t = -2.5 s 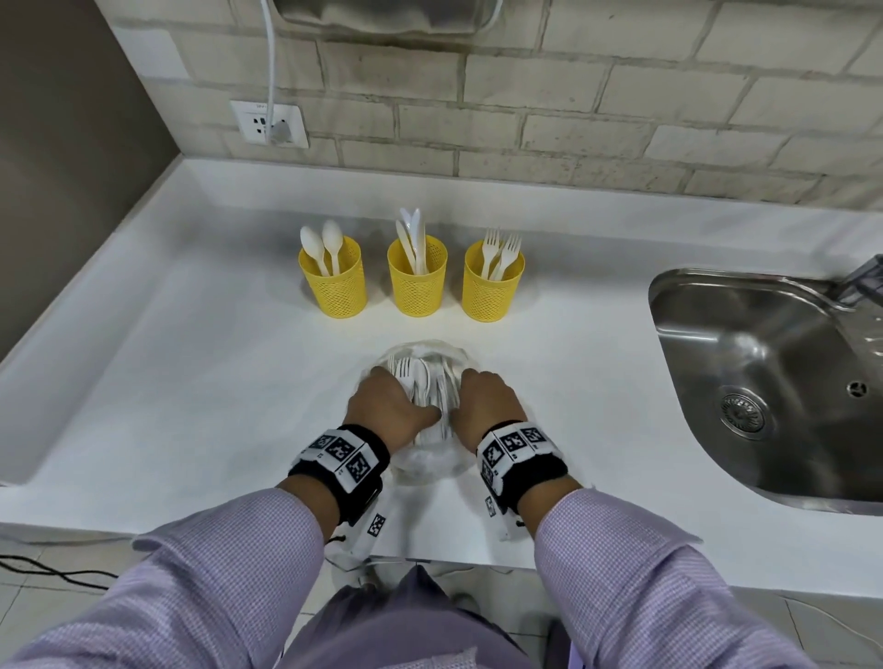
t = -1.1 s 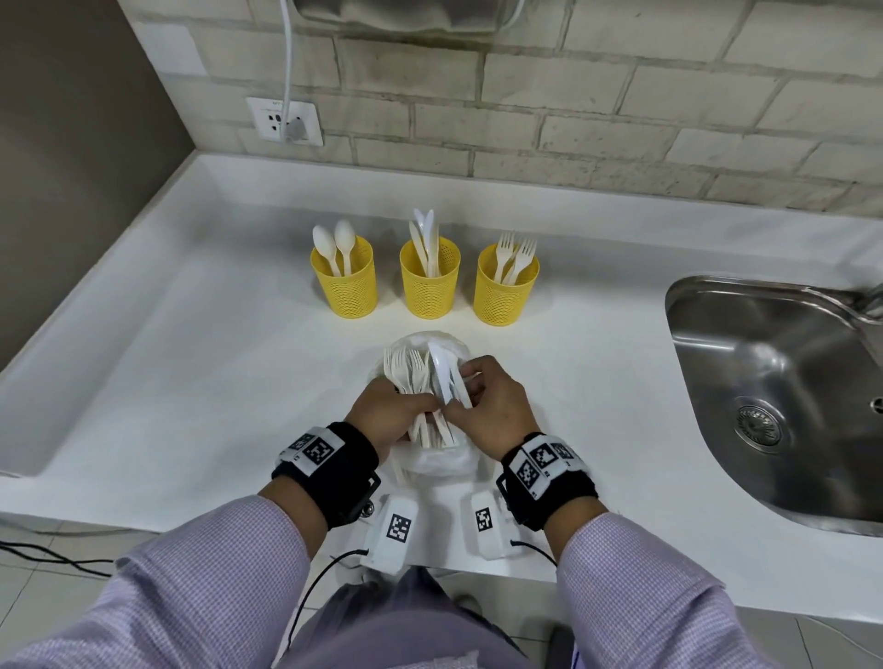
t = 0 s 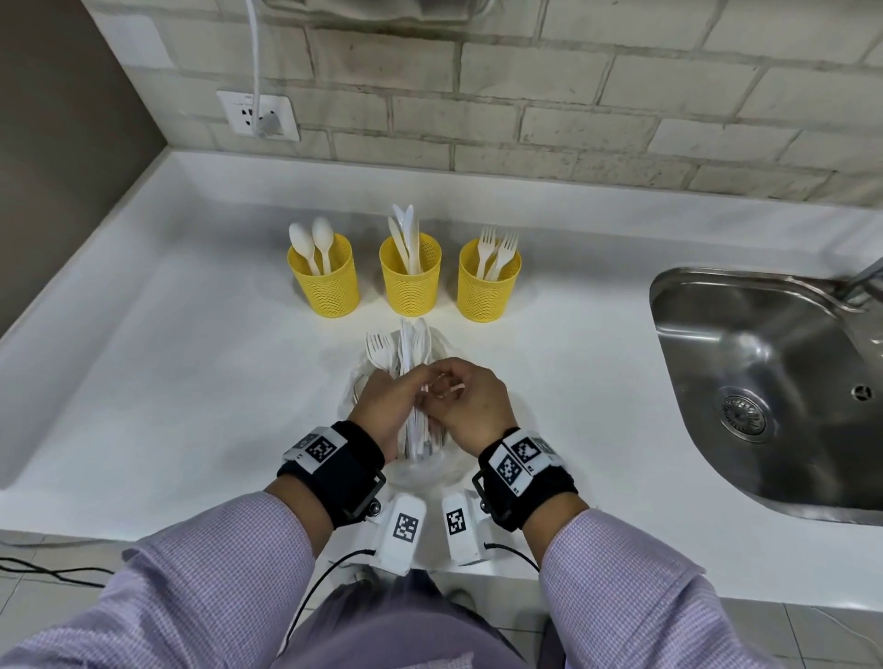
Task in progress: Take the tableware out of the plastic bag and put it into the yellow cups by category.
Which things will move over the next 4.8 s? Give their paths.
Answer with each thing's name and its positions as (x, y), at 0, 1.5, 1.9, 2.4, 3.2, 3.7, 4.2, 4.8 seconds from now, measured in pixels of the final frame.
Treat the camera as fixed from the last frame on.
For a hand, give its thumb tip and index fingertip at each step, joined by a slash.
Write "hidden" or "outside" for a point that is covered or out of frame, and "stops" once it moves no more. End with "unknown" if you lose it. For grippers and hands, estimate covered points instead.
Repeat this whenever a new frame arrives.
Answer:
bunch of white plastic cutlery with spoons: (410, 375) (428, 356) (430, 343) (435, 335) (396, 322) (357, 309) (327, 305) (308, 291)
left hand: (440, 372)/(438, 384) (471, 379)/(458, 373) (466, 362)/(468, 360) (469, 360)/(476, 340) (421, 337)/(430, 325) (374, 337)/(387, 327) (346, 333)/(354, 316) (330, 311)/(328, 309)
right hand: (418, 397)/(426, 378) (423, 422)/(422, 410) (406, 420)/(404, 391) (441, 414)/(411, 357) (473, 326)/(455, 294) (430, 290)/(406, 260) (372, 302)/(355, 276) (333, 298)/(329, 283)

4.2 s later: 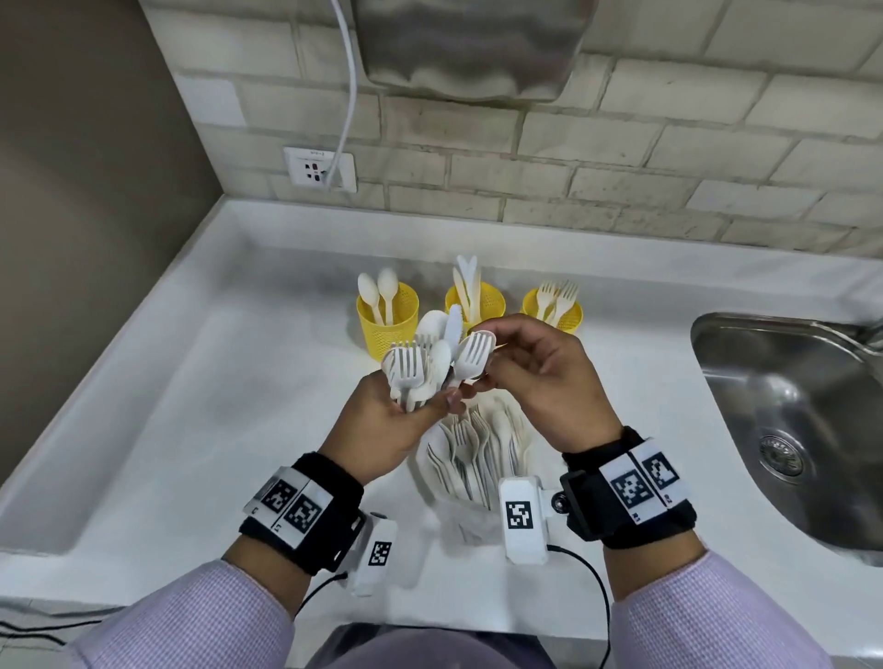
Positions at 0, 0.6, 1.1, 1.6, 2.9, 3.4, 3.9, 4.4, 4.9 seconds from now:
bunch of white plastic cutlery with spoons: (430, 361) (411, 347) (392, 335) (396, 334) (436, 301) (439, 308) stops
bunch of white plastic forks: hidden hidden hidden (459, 293) (500, 294) (523, 282) (568, 277) (499, 274) (510, 267)
left hand: (452, 390)/(455, 372) (434, 368)/(429, 365) (430, 345)/(428, 339) (424, 356)/(430, 344) (444, 338)/(460, 335) (453, 338)/(463, 334) (453, 343)/(455, 345) (455, 333)/(458, 341) (454, 340)/(466, 330)
right hand: (487, 361)/(476, 337) (448, 357)/(447, 343) (438, 339)/(439, 334) (449, 314)/(460, 313) (439, 310)/(461, 320) (472, 293)/(480, 307) (565, 268)/(543, 276) (475, 291)/(455, 296) (479, 285)/(476, 284)

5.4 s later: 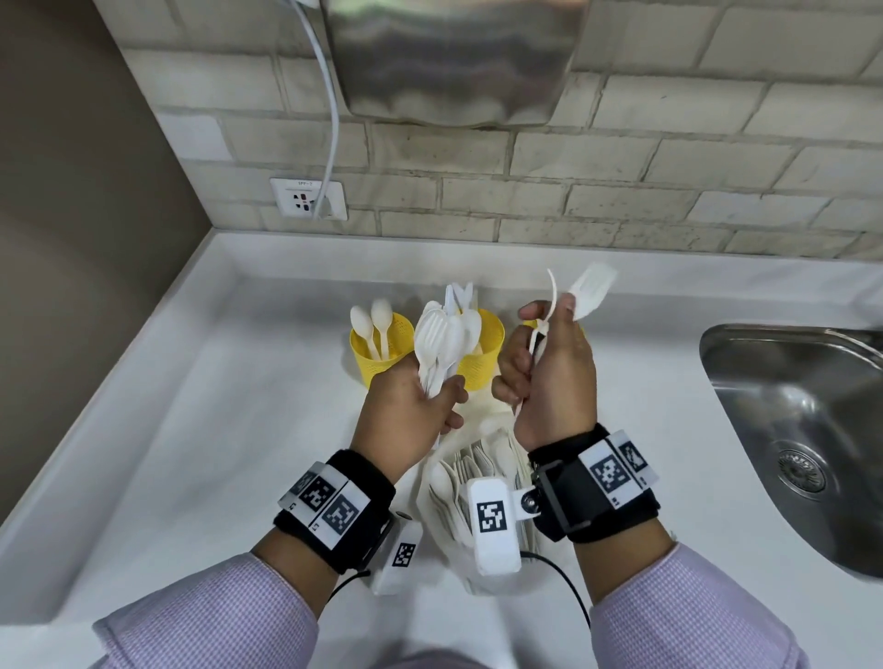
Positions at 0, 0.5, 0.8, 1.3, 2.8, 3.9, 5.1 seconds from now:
bunch of white plastic cutlery with spoons: (440, 345) (437, 331) (436, 335) (443, 341) (443, 349) (436, 344) (399, 361)
bunch of white plastic forks: (563, 306) (516, 322) (569, 312) (506, 279) (496, 282) (536, 248) (506, 294)
left hand: (455, 377)/(454, 380) (435, 362)/(423, 344) (444, 360)/(426, 343) (450, 361)/(439, 341) (447, 381)/(445, 360) (433, 382)/(451, 366) (420, 342)/(446, 351)
right hand: (569, 295)/(524, 316) (459, 339)/(463, 346) (552, 294)/(534, 301) (467, 318)/(476, 318) (465, 315)/(465, 304) (467, 287)/(455, 292) (435, 296)/(433, 339)

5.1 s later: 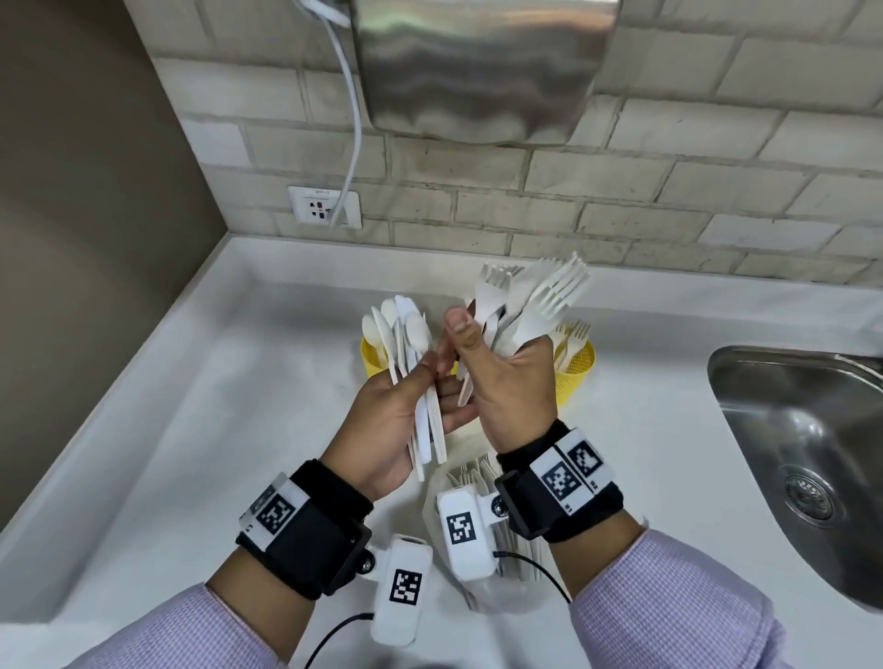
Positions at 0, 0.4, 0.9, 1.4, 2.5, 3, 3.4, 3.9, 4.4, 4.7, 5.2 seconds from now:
bunch of white plastic cutlery with spoons: (413, 372) (415, 358) (420, 350) (462, 397) (455, 373) (441, 368) (415, 370) (402, 364) (405, 360) (417, 364) (431, 366)
bunch of white plastic forks: (524, 312) (544, 314) (588, 300) (568, 285) (589, 281) (617, 308) (545, 302) (520, 330) (582, 310) (625, 307) (576, 307)
left hand: (434, 354)/(460, 364) (438, 359)/(461, 357) (443, 367)/(460, 383) (441, 400)/(469, 381) (468, 406)/(489, 411) (455, 392)/(458, 421) (441, 351)/(478, 365) (425, 341)/(447, 355) (430, 346)/(450, 359) (443, 359)/(463, 386) (460, 365)/(472, 401)
right hand: (454, 311)/(449, 352) (468, 302)/(480, 333) (557, 274)/(522, 322) (498, 306)/(494, 308) (514, 287)/(519, 313) (599, 276)/(591, 290) (464, 301)/(483, 331) (479, 327)/(481, 359) (537, 305)/(525, 327) (594, 300)/(580, 319) (551, 313)/(563, 332)

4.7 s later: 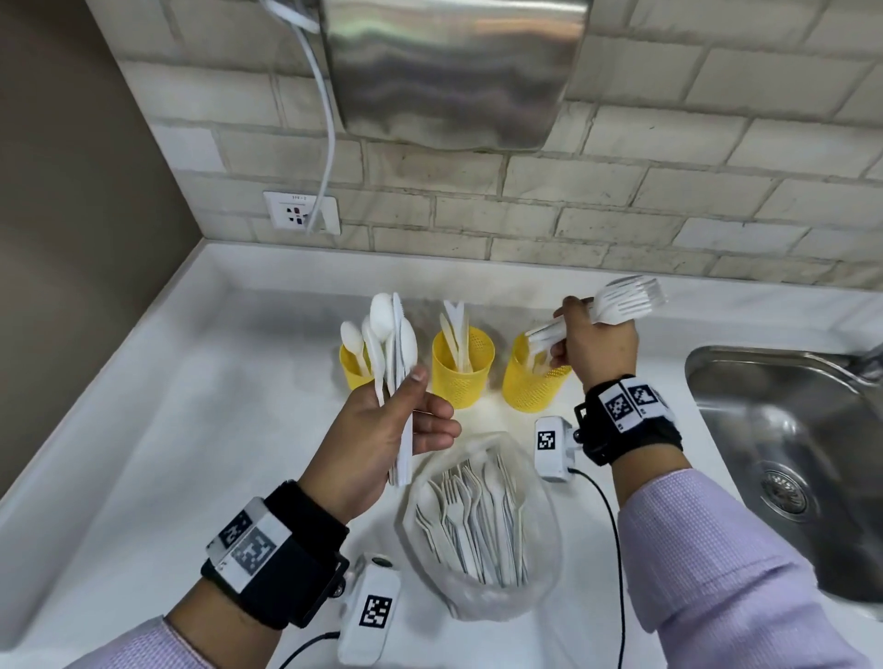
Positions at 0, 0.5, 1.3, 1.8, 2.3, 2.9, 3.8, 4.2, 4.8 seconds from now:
bunch of white plastic cutlery with spoons: (393, 372) (406, 375) (425, 375) (432, 373) (422, 368) (422, 372) (414, 370) (403, 366) (395, 364)
bunch of white plastic forks: (600, 312) (555, 311) hidden hidden (545, 351) stops
white plastic knives: hidden hidden hidden hidden (436, 347) (439, 348) (443, 348) (457, 349) (520, 338)
left hand: (419, 367)/(440, 394) (436, 373)/(448, 409) (453, 381)/(455, 419) (457, 383)/(472, 416) (444, 379)/(457, 412) (459, 390)/(459, 429) (426, 419)/(433, 421) (426, 386)/(436, 390) (413, 384)/(426, 400)
right hand: (571, 304)/(557, 324) (530, 318)/(543, 337) (527, 326)/(549, 293) (515, 310)/(526, 284) (443, 355)/(452, 352) (447, 332)/(447, 354) (423, 371)/(441, 387) (443, 347)/(449, 364) (533, 318)/(526, 318)

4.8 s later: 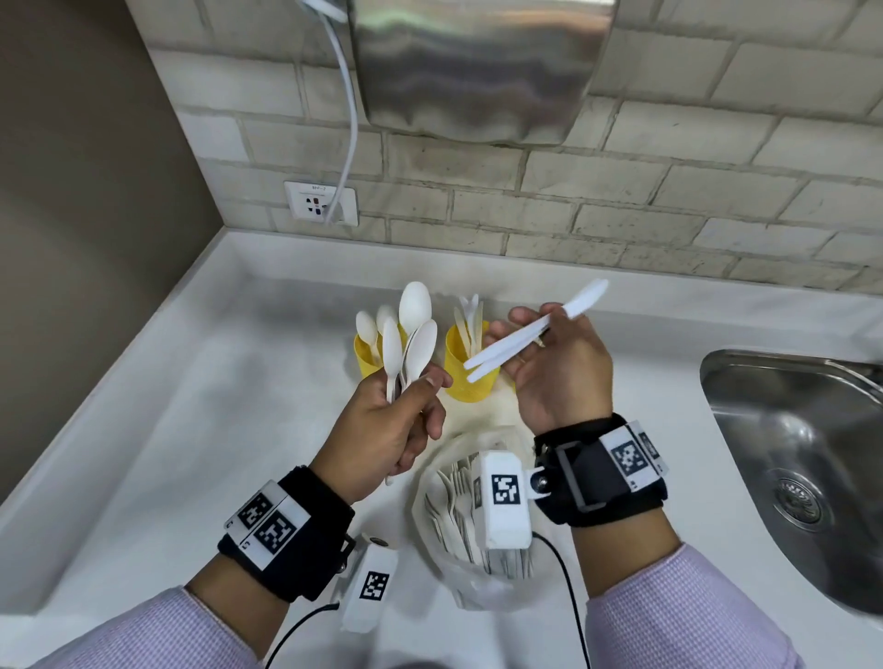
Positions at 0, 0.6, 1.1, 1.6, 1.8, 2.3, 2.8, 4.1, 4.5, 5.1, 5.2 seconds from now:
bunch of white plastic cutlery with spoons: (410, 353) (434, 357) (419, 356) (421, 372) (420, 369) (427, 370) (436, 352) (403, 346) (380, 287) (393, 332) (396, 330)
white plastic knives: (535, 331) (510, 305) (470, 313) (468, 311) (487, 309) (466, 311) (472, 308) (509, 334) (515, 300) (475, 325) (474, 324)
left hand: (427, 373)/(440, 389) (446, 369)/(467, 386) (433, 341)/(448, 381) (399, 327)/(456, 390) (384, 317)/(438, 376) (415, 349)/(426, 363) (427, 352)/(433, 365) (420, 366)/(417, 361) (392, 303)/(394, 299) (402, 325)/(375, 300) (395, 326)/(364, 297)
right hand: (549, 312)/(542, 311) (475, 309)/(480, 323) (443, 330)/(448, 348) (442, 332)/(441, 345) (457, 321)/(458, 335) (447, 327)/(448, 338) (451, 321)/(449, 340) (502, 328)/(480, 329) (507, 290)/(499, 295) (475, 333)/(487, 313) (488, 338)/(502, 313)

